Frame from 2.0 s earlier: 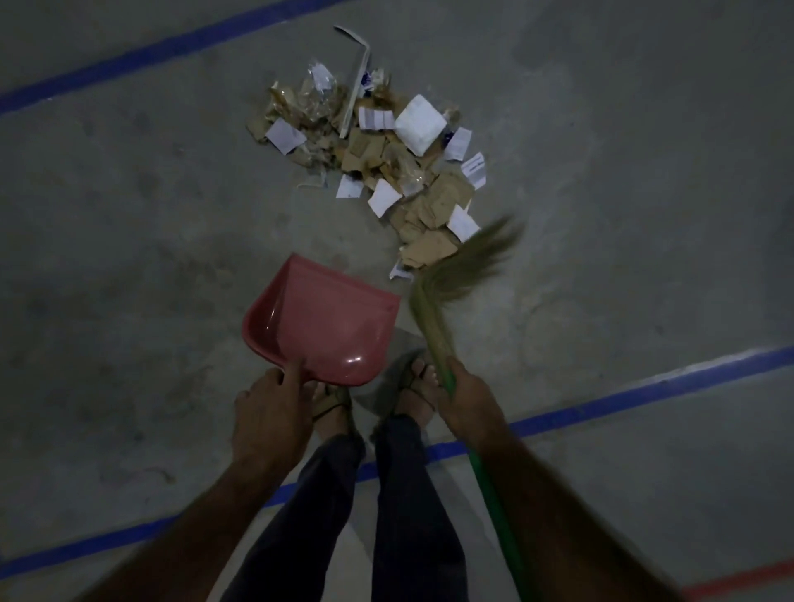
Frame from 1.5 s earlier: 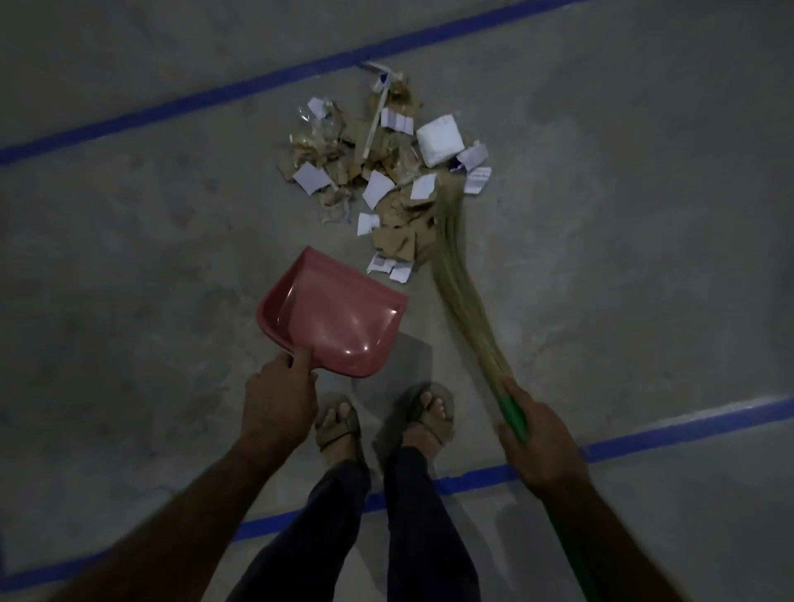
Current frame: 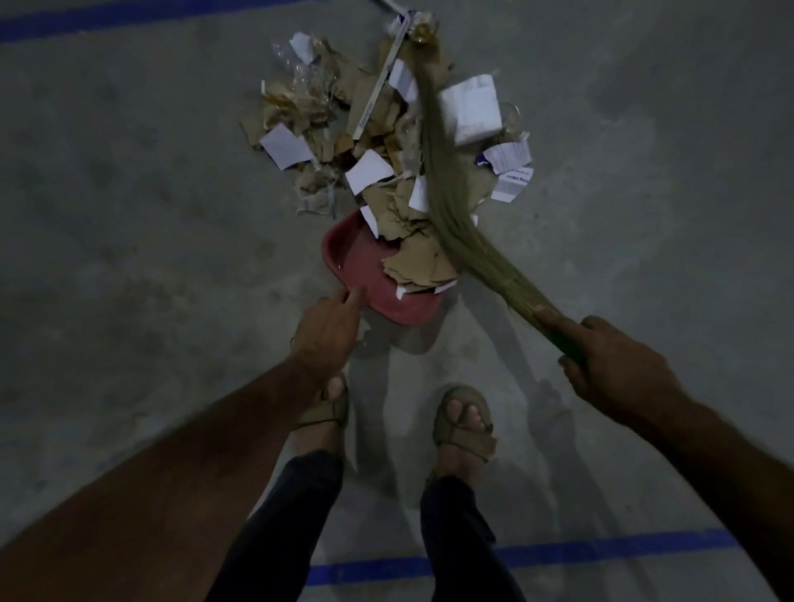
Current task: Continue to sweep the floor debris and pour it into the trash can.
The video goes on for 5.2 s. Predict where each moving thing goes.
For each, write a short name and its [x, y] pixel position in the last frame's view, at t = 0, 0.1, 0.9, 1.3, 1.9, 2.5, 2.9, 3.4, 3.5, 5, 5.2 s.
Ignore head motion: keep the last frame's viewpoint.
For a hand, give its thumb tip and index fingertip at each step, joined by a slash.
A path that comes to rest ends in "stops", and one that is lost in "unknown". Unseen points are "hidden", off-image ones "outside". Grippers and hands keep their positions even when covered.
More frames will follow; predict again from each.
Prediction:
red plastic dustpan: [382, 267] [386, 266] [308, 402] hidden hidden hidden hidden hidden hidden outside outside
grass broom with green handle: [484, 261] [463, 278] hidden hidden hidden hidden hidden hidden hidden hidden hidden
bunch of torn cardboard and paper scraps: [409, 230] [408, 238] [411, 196] [354, 2] hidden hidden hidden outside outside outside outside
left hand: [355, 322]/[357, 295] [364, 323]/[366, 285] outside unknown
right hand: [561, 356]/[545, 304] [552, 386]/[535, 331] unknown

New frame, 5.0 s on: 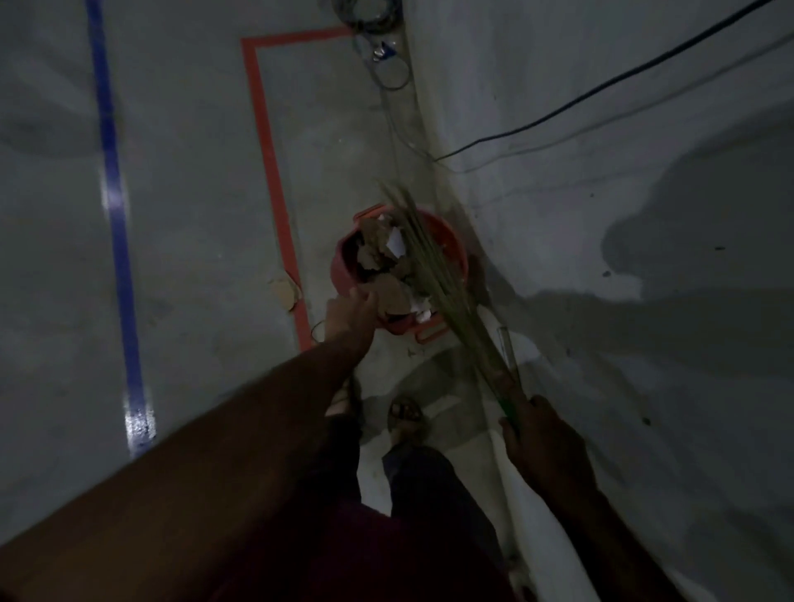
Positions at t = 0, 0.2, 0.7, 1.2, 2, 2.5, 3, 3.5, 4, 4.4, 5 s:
red plastic dustpan: [375, 276] [368, 261] [331, 294] [233, 369] outside outside outside outside outside outside outside
grass broom with green handle: [460, 313] [461, 302] [450, 317] [361, 328] outside outside outside outside outside outside outside
left hand: [358, 313]/[365, 295] [362, 292]/[364, 287] [315, 337]/[318, 312] [254, 462]/[242, 437] outside outside outside outside outside outside outside
right hand: [503, 424]/[505, 374] [494, 414]/[497, 365] [491, 408]/[489, 379] [452, 437]/[443, 385] outside outside outside outside outside outside outside

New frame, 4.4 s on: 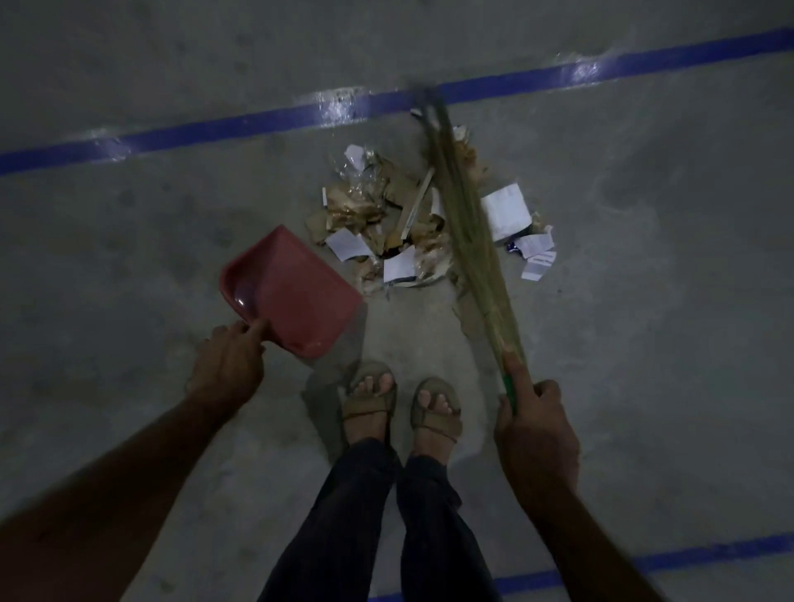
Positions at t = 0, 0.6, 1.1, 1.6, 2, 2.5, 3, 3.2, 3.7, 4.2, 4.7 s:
red plastic dustpan: [290, 293] [347, 261] [387, 288] [400, 303] [422, 349] hidden hidden hidden hidden hidden hidden
grass broom with green handle: [481, 267] [451, 272] [428, 310] [458, 330] [597, 447] hidden hidden hidden hidden hidden hidden
bunch of cardboard, paper and crumpled tape: [378, 236] [394, 231] [386, 263] [396, 270] [393, 248] [238, 359] hidden hidden hidden outside outside
left hand: [255, 354]/[265, 337] [302, 302]/[313, 286] [353, 338]/[361, 315] [365, 374]/[370, 345] [343, 542]/[351, 464] unknown
right hand: [505, 406]/[512, 357] [488, 369]/[491, 328] [479, 422]/[478, 378] [525, 513]/[527, 464] outside unknown

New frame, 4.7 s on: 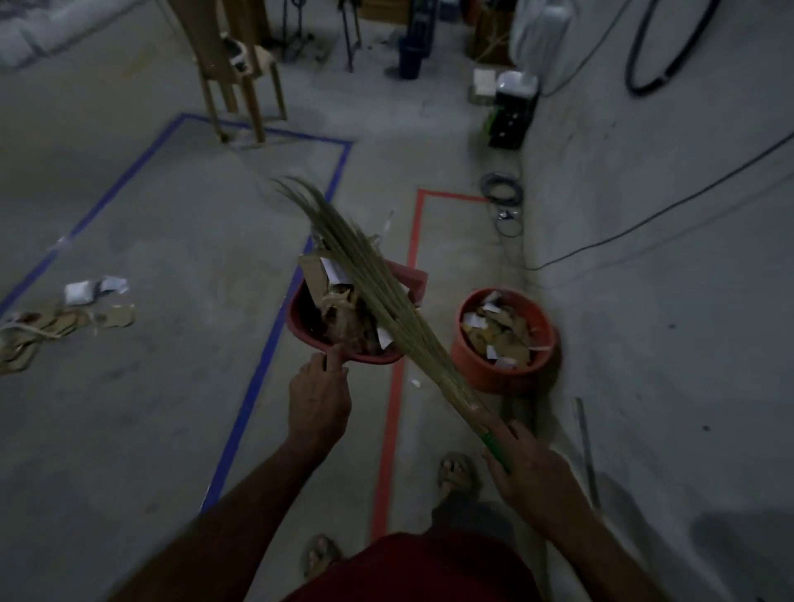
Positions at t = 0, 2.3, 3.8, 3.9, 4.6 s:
red plastic dustpan: [354, 310] [473, 297] [126, 350] [86, 361] outside
grass broom with green handle: [403, 323] [541, 329] [187, 280] [157, 289] outside
bunch of cardboard, paper and crumpled tape: [345, 300] [489, 323] [489, 323] [489, 323] hidden
left hand: [343, 375]/[339, 355] [448, 325]/[453, 315] [158, 415]/[143, 404] [127, 422]/[109, 412] outside
right hand: [485, 459]/[476, 404] [565, 388]/[570, 368] [301, 347]/[282, 307] [272, 346]/[250, 308] [59, 260]/[36, 240]

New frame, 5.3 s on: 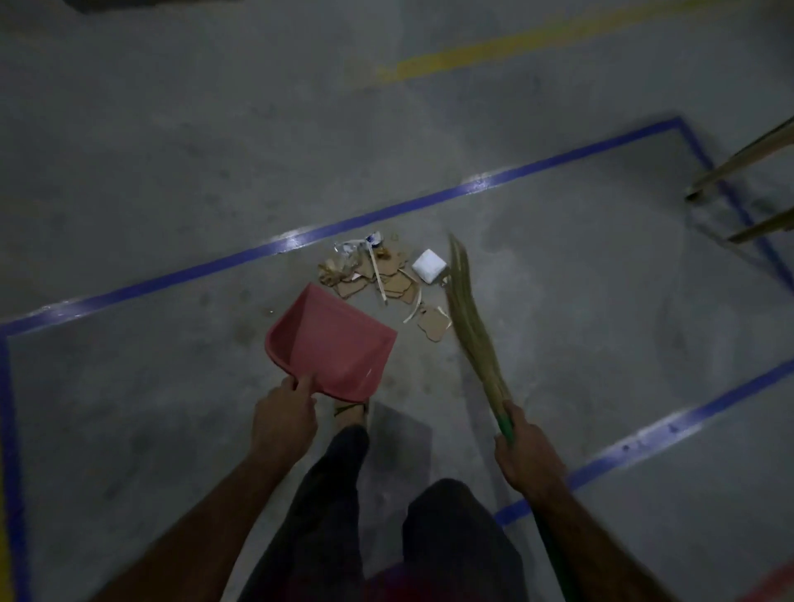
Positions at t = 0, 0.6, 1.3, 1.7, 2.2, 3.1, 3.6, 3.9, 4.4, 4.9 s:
red plastic dustpan: [330, 344] [354, 310] [356, 322] [352, 326] [347, 329] [312, 307] [310, 285] [341, 279] [351, 286] [342, 274]
grass broom with green handle: [478, 345] [443, 302] [441, 328] [441, 332] [430, 348] [386, 270] [384, 266] [375, 281] [386, 305] [404, 297]
bunch of cardboard, clear plastic and white strips: [370, 268] [370, 268] [370, 268] [369, 268] [370, 266] [354, 254] [352, 263] [349, 268] [354, 271] [348, 267]
left hand: [306, 410]/[307, 390] [335, 343]/[337, 329] [339, 354]/[341, 341] [334, 361]/[336, 346] [330, 366]/[331, 352] [299, 343]/[300, 331] [288, 306]/[293, 298] [325, 299]/[328, 290] [337, 331]/[339, 315] [332, 356]/[327, 330]
right hand: [496, 430]/[510, 401] [454, 343]/[460, 328] [458, 377]/[462, 359] [457, 392]/[464, 370] [446, 409]/[452, 385] [412, 333]/[410, 306] [412, 303]/[407, 285] [409, 320]/[404, 301] [430, 381]/[425, 355] [496, 432]/[490, 388]

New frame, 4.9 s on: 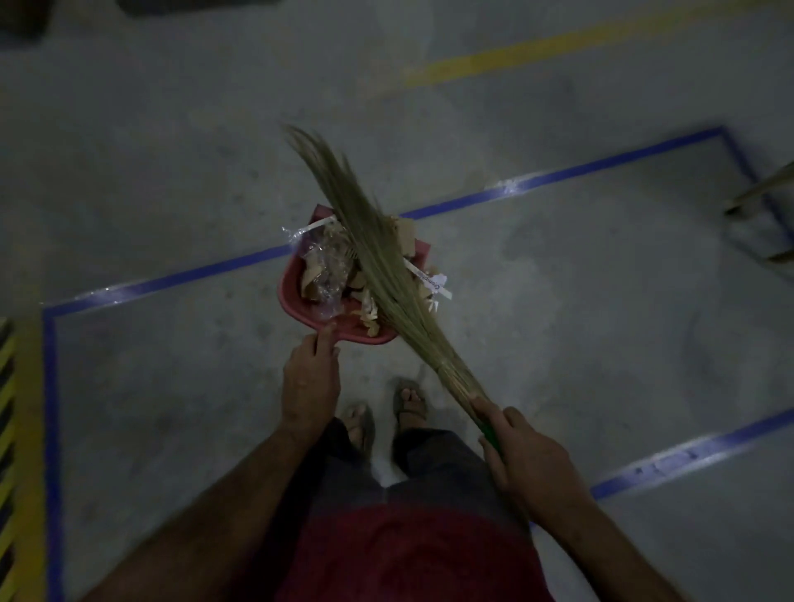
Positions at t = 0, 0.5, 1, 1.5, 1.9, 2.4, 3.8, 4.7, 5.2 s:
red plastic dustpan: [347, 279] [282, 374] outside outside outside outside outside outside outside
grass broom with green handle: [401, 304] [339, 448] outside outside outside outside outside outside outside
bunch of cardboard, clear plastic and white strips: [351, 273] [289, 361] outside outside outside outside outside outside outside
left hand: [333, 355]/[331, 330] [257, 466]/[255, 436] outside outside outside outside outside outside outside
right hand: [478, 438]/[476, 396] outside/[428, 591] outside outside outside unknown

